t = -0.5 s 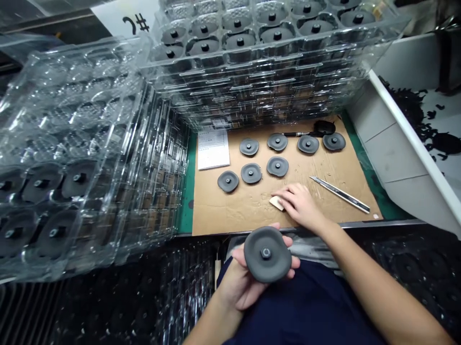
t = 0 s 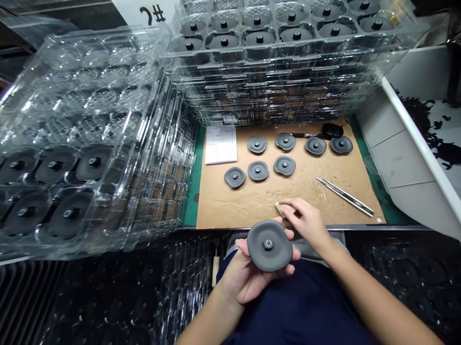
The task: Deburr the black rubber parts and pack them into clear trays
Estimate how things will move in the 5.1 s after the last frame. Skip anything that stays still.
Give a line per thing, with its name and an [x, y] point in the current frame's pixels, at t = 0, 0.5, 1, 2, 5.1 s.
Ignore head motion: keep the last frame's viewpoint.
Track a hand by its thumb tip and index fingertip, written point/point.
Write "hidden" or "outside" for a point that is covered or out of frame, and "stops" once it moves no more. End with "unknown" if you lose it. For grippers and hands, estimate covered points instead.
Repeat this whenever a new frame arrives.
black rubber oval part: [269, 245] [265, 243] [265, 235] [284, 236] hidden
white wedge-shaped pad: [279, 208] [259, 235] [305, 210] [298, 200] [298, 200]
left hand: [243, 239]/[278, 225] [266, 254]/[262, 217] [253, 243]/[265, 213] [289, 256]/[272, 212] [10, 235]/[7, 226]
right hand: [287, 209]/[282, 204] [293, 244]/[270, 234] [302, 207]/[292, 203] [318, 240]/[312, 230] unknown

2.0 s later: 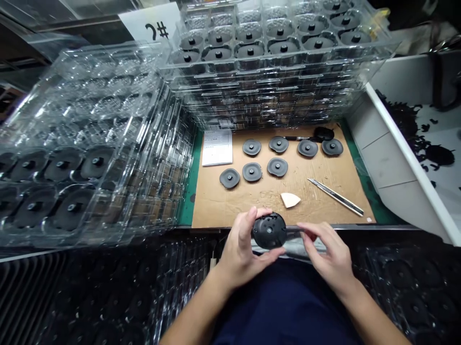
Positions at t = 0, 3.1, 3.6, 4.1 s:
left hand: [275, 252]/[257, 208] [16, 231]/[15, 224] outside unknown

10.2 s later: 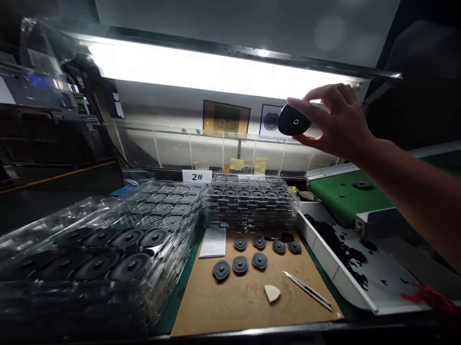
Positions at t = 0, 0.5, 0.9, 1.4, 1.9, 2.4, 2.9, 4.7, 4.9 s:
white wedge-shaped pad: [272, 293] [272, 293] [272, 293] [277, 291] [254, 288] [248, 315] [248, 287] [267, 291] [254, 285]
black rubber oval part: [294, 121] [285, 270] [264, 322] [243, 291] [245, 287] [245, 286] [245, 291] [259, 289] [260, 290]
right hand: [296, 134]/[294, 100] [291, 288]/[266, 251] unknown

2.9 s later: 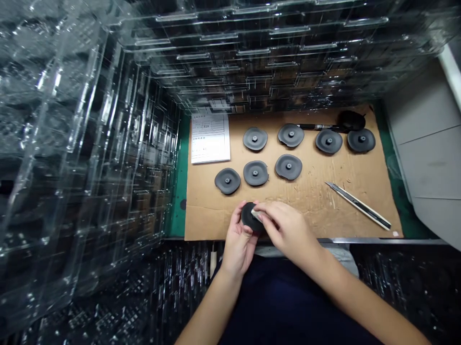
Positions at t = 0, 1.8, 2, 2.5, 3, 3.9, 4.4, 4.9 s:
white wedge-shaped pad: [257, 215] outside hidden [327, 265] [297, 230] [303, 275] outside outside
black rubber oval part: [252, 218] outside outside outside [276, 294] [275, 315] outside hidden
left hand: [252, 222]/[245, 202] outside/[274, 292] unknown
right hand: [261, 209]/[252, 206] outside unknown

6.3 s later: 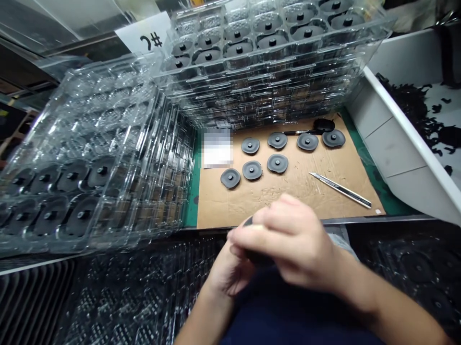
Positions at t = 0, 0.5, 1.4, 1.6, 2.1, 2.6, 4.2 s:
white wedge-shaped pad: hidden [282, 198] [275, 200] [273, 200] [280, 201] stops
black rubber oval part: hidden [247, 227] [246, 230] [242, 236] [235, 237] [256, 241] outside
right hand: [266, 232]/[244, 231] [283, 205]/[274, 196] [270, 231]/[251, 224] [278, 205]/[266, 198] [285, 211]/[274, 207] [286, 233]/[279, 220] unknown

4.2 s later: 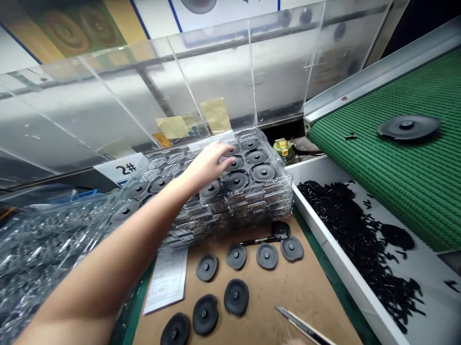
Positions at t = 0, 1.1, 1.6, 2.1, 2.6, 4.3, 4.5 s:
black rubber oval part: [230, 151] hidden hidden [214, 178] [214, 178] hidden hidden
black rubber oval part: [408, 127] hidden [389, 136] [287, 325] hidden outside outside

